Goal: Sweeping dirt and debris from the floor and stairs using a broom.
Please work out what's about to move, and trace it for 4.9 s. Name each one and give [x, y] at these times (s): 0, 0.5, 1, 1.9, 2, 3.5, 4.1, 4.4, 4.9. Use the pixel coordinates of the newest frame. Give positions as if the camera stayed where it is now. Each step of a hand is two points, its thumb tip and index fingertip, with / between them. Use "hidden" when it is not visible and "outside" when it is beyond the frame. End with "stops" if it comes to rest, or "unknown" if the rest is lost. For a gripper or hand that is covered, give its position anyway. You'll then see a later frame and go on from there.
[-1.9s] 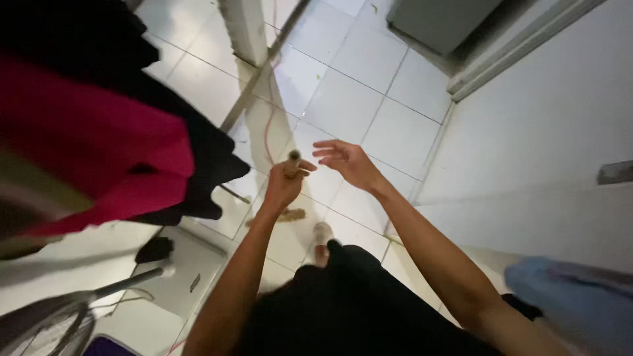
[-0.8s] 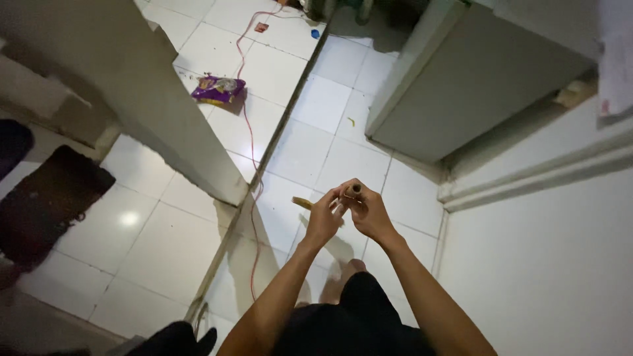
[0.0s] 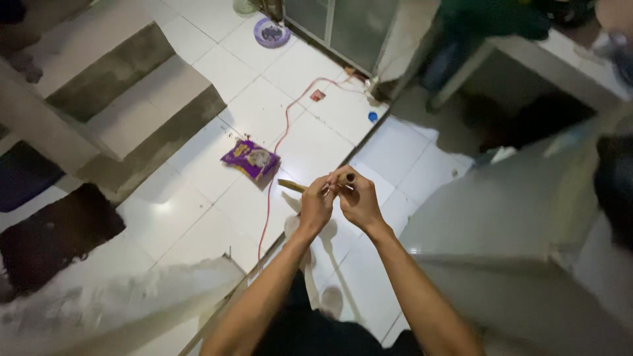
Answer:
straw broom with wooden handle: [316, 188] [290, 33] outside outside outside outside outside outside outside
left hand: [335, 185]/[334, 174] [312, 46]/[312, 33] outside outside outside outside outside outside outside
right hand: [336, 188]/[334, 185] [308, 18]/[309, 14] outside outside outside outside outside outside outside

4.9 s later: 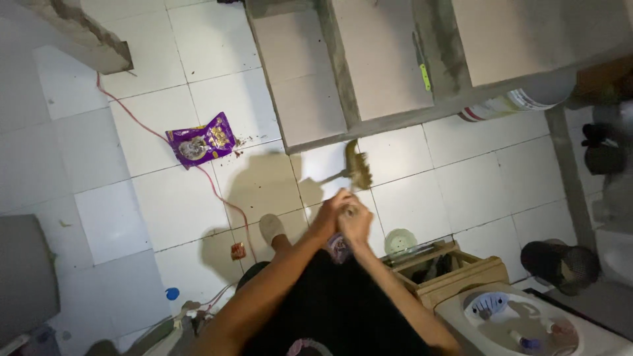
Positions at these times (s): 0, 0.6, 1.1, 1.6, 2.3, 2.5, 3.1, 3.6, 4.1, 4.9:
straw broom with wooden handle: [353, 190] [299, 203] [295, 206] [234, 192] [245, 219] [214, 193] [170, 205] [157, 171] [147, 121] [160, 94]
purple food bag: [202, 141] [202, 141] [202, 141] [202, 141] [202, 141] [202, 141] [202, 141] [202, 141] [202, 141] [81, 94]
small pile of crumbs and debris: [240, 148] [240, 148] [240, 148] [175, 169] [168, 120] stops
left hand: [353, 207]/[352, 200] [320, 230]/[326, 214] [291, 209]/[302, 210] [264, 219]/[280, 206] [256, 222]/[262, 206] [229, 200]/[234, 184] [204, 202]/[193, 181] [176, 151]/[161, 138] [172, 108]/[160, 100] [194, 99]/[179, 90]
right hand: [346, 208]/[342, 201] [319, 227]/[318, 224] [292, 215]/[297, 210] [280, 211]/[281, 213] [259, 208]/[258, 207] [222, 194]/[221, 196] [211, 196]/[205, 200] [170, 151]/[169, 150] [173, 100]/[169, 103] [184, 100]/[182, 96]

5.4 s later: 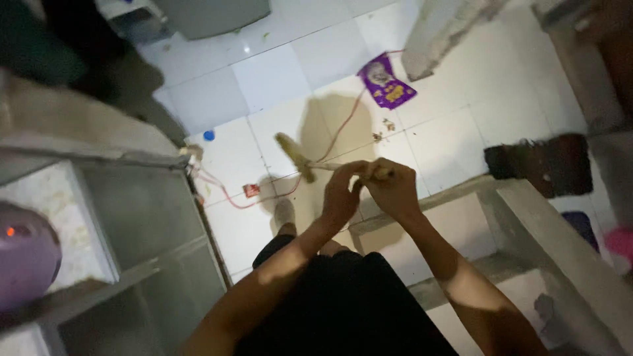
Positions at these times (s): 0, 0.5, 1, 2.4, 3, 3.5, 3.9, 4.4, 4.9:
straw broom with wooden handle: [328, 167] [250, 178] [289, 131] [259, 93] [344, 71] [398, 32] [383, 53] [326, 128] [327, 133]
small red wrapper: [251, 190] [267, 155] [302, 74] [361, 76] stops
left hand: [363, 182]/[364, 165] [274, 179]/[276, 168] [290, 161]/[295, 147] [284, 122]/[286, 95] [355, 80]/[358, 68] [413, 75]/[418, 70] [367, 84]/[377, 92] [294, 137]/[300, 152] [280, 138]/[306, 147]
right hand: [364, 174]/[368, 175] [275, 177]/[276, 179] [286, 166]/[283, 158] [292, 111]/[288, 108] [357, 92]/[359, 86] [419, 53]/[423, 56] [371, 78]/[370, 81] [296, 137]/[292, 140] [319, 130]/[319, 131]

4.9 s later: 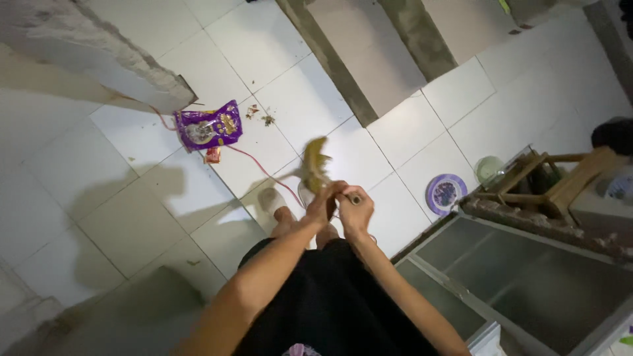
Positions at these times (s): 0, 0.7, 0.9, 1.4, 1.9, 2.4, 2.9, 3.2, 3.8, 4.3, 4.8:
straw broom with wooden handle: [326, 183] [285, 149] [274, 127] [279, 7] [264, 40] [257, 19] [204, 105] [171, 105] [205, 100] [163, 109] [196, 123]
small pile of crumbs and debris: [260, 116] [260, 116] [260, 116] [260, 116] [213, 23] [180, 46] [136, 101] [109, 134] [200, 175] stops
left hand: [337, 226]/[335, 199] [307, 167]/[321, 151] [305, 148]/[316, 128] [303, 24]/[316, 21] [286, 51]/[285, 46] [294, 34]/[294, 18] [231, 114]/[224, 97] [225, 109]/[212, 85] [230, 116]/[228, 103] [211, 113]/[215, 89] [223, 122]/[225, 113]
right hand: [341, 194]/[343, 194] [315, 162]/[317, 166] [306, 142]/[310, 146] [303, 26]/[305, 30] [281, 41]/[282, 39] [286, 18]/[287, 16] [213, 95]/[215, 93] [210, 87]/[213, 83] [211, 110]/[215, 106] [202, 88]/[205, 84] [204, 124]/[205, 121]

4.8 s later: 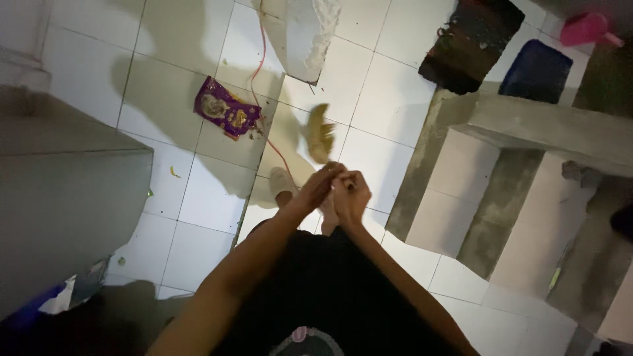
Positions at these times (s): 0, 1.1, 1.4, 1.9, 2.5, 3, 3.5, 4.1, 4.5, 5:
straw broom with wooden handle: [327, 161] [334, 112] [299, 138] [320, 180] [267, 147] [367, 125] [513, 62] [477, 12] outside outside
left hand: [340, 174]/[347, 170] [338, 126]/[344, 125] [306, 155]/[312, 150] [324, 203]/[343, 197] [290, 163]/[301, 159] [382, 160]/[391, 151] [505, 103]/[516, 95] [477, 34]/[481, 28] outside outside
right hand: [335, 179]/[339, 179] [328, 135]/[330, 131] [302, 156]/[305, 154] [341, 205]/[339, 201] [300, 163]/[310, 162] [394, 150]/[384, 162] [523, 89]/[525, 93] [488, 17]/[495, 23] outside outside

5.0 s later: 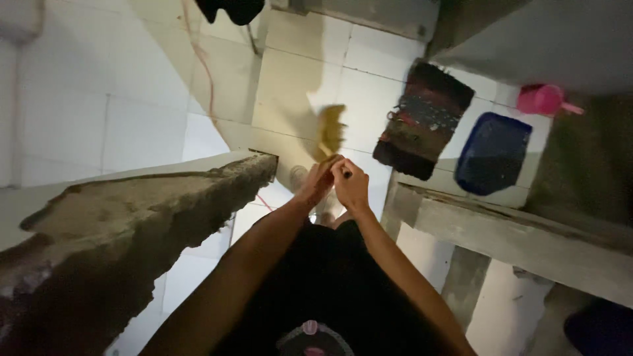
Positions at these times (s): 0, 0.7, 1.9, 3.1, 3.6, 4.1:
straw broom with wooden handle: [333, 153] [431, 127] [479, 109] [355, 126] [463, 77] [342, 81]
left hand: [339, 171]/[346, 163] [422, 163]/[429, 148] [472, 144]/[477, 124] [385, 142]/[392, 139] [445, 121]/[449, 107] [358, 97]/[357, 92]
right hand: [335, 163]/[333, 170] [411, 161]/[411, 161] [470, 135]/[468, 134] [402, 135]/[397, 139] [444, 111]/[443, 109] [355, 90]/[353, 94]

